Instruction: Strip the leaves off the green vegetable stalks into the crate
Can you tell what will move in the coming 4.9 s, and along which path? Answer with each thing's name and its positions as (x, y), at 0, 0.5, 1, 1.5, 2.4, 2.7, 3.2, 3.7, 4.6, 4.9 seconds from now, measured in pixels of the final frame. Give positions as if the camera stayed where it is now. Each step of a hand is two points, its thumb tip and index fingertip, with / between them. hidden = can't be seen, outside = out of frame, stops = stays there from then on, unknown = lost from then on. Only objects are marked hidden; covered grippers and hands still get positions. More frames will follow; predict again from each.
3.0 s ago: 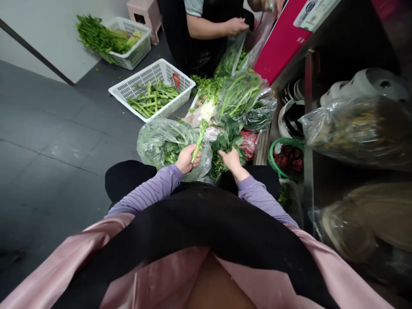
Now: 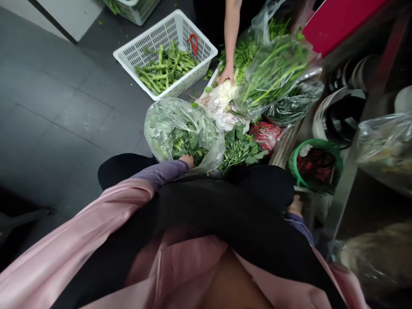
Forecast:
green vegetable stalk: hidden hidden (231, 147) (233, 140) (226, 137) (204, 134) (223, 139) (220, 134) (229, 142) (232, 144)
right hand: (287, 194)/(293, 196) (261, 157)/(261, 144) (235, 133)/(229, 136) (237, 137)/(233, 144) unknown

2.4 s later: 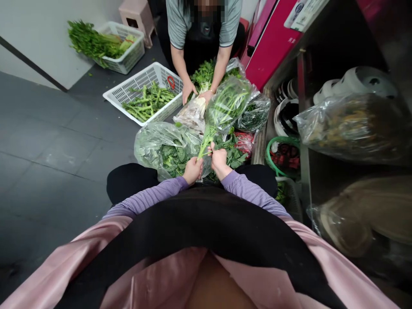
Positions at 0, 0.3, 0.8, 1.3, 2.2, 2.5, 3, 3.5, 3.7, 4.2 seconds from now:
green vegetable stalk: (206, 142) (188, 143) (203, 143) (200, 139) (209, 145) (211, 146) (211, 146) (212, 145) (212, 145) (214, 149)
left hand: (205, 158)/(203, 162) (193, 148)/(195, 155) (198, 154)/(202, 163) (201, 151)/(200, 161) (204, 163)/(200, 164) (203, 162)/(201, 162) (206, 161)/(202, 166) (202, 161)/(201, 159) (199, 160)/(198, 156) (210, 167)/(207, 167)

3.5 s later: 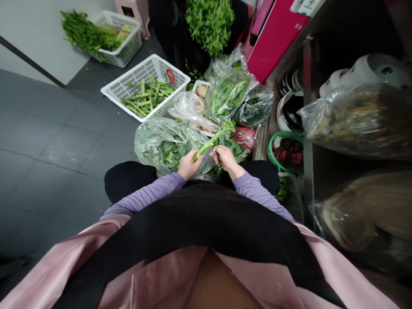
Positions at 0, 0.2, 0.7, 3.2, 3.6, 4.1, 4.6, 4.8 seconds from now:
left hand: (203, 157)/(202, 155) (199, 156)/(198, 152) (210, 163)/(207, 163) (173, 163)/(171, 159) (159, 150)/(159, 154) unknown
right hand: (214, 149)/(217, 149) (223, 141)/(226, 140) (221, 143)/(225, 144) (274, 156)/(277, 153) (199, 165)/(195, 161) (207, 169)/(204, 165) (207, 162)/(205, 159) (201, 162)/(201, 161)

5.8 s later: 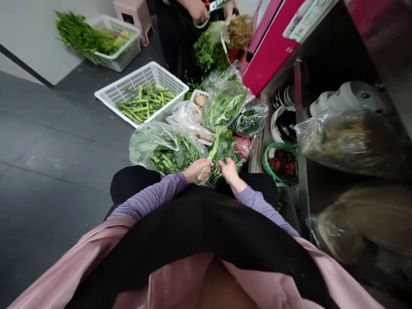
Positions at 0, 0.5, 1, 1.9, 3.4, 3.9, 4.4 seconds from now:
green vegetable stalk: (212, 153) (219, 153) (207, 149) (211, 151) (213, 166) hidden hidden
left hand: (213, 163)/(212, 167) (216, 171)/(213, 173) (202, 157)/(206, 167) (209, 169)/(205, 173) (207, 174)/(209, 185) unknown

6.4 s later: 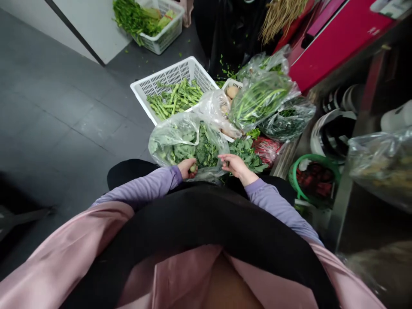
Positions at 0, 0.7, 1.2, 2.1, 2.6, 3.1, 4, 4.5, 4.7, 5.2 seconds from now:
green vegetable stalk: (197, 160) (208, 149) (223, 145) (228, 144) (225, 147) (214, 140) (226, 145) (232, 143) (236, 147) (229, 149)
left hand: (199, 162)/(197, 167) (212, 158)/(211, 164) (217, 168)/(211, 169) (222, 156)/(218, 162) (216, 151)/(219, 161) (207, 147)/(212, 156) (217, 155)/(216, 164) (214, 163)/(213, 160) (217, 163)/(216, 166) (213, 160)/(210, 172)

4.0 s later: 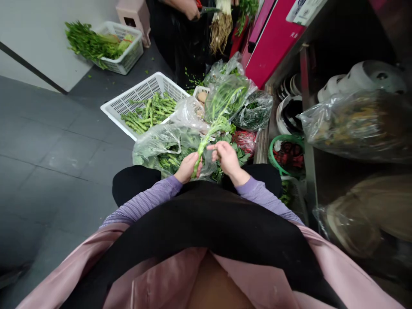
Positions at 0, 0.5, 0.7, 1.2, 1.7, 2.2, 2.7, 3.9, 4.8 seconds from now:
green vegetable stalk: (206, 142) (211, 139) (214, 142) (209, 145) (214, 151) (213, 144) (207, 145) (214, 145) hidden
left hand: (200, 152)/(202, 161) (200, 161)/(199, 159) (202, 159)/(202, 163) (198, 158)/(198, 170) (203, 159)/(205, 172) (199, 162)/(197, 161) (197, 156)/(201, 170) (201, 165)/(198, 159) unknown
right hand: (214, 146)/(215, 151) (221, 132)/(223, 139) (211, 145)/(216, 149) (219, 138)/(223, 139) (204, 150)/(209, 152) (226, 135)/(227, 139) (222, 137)/(227, 138) (226, 139)/(228, 140) (275, 140)/(276, 139)

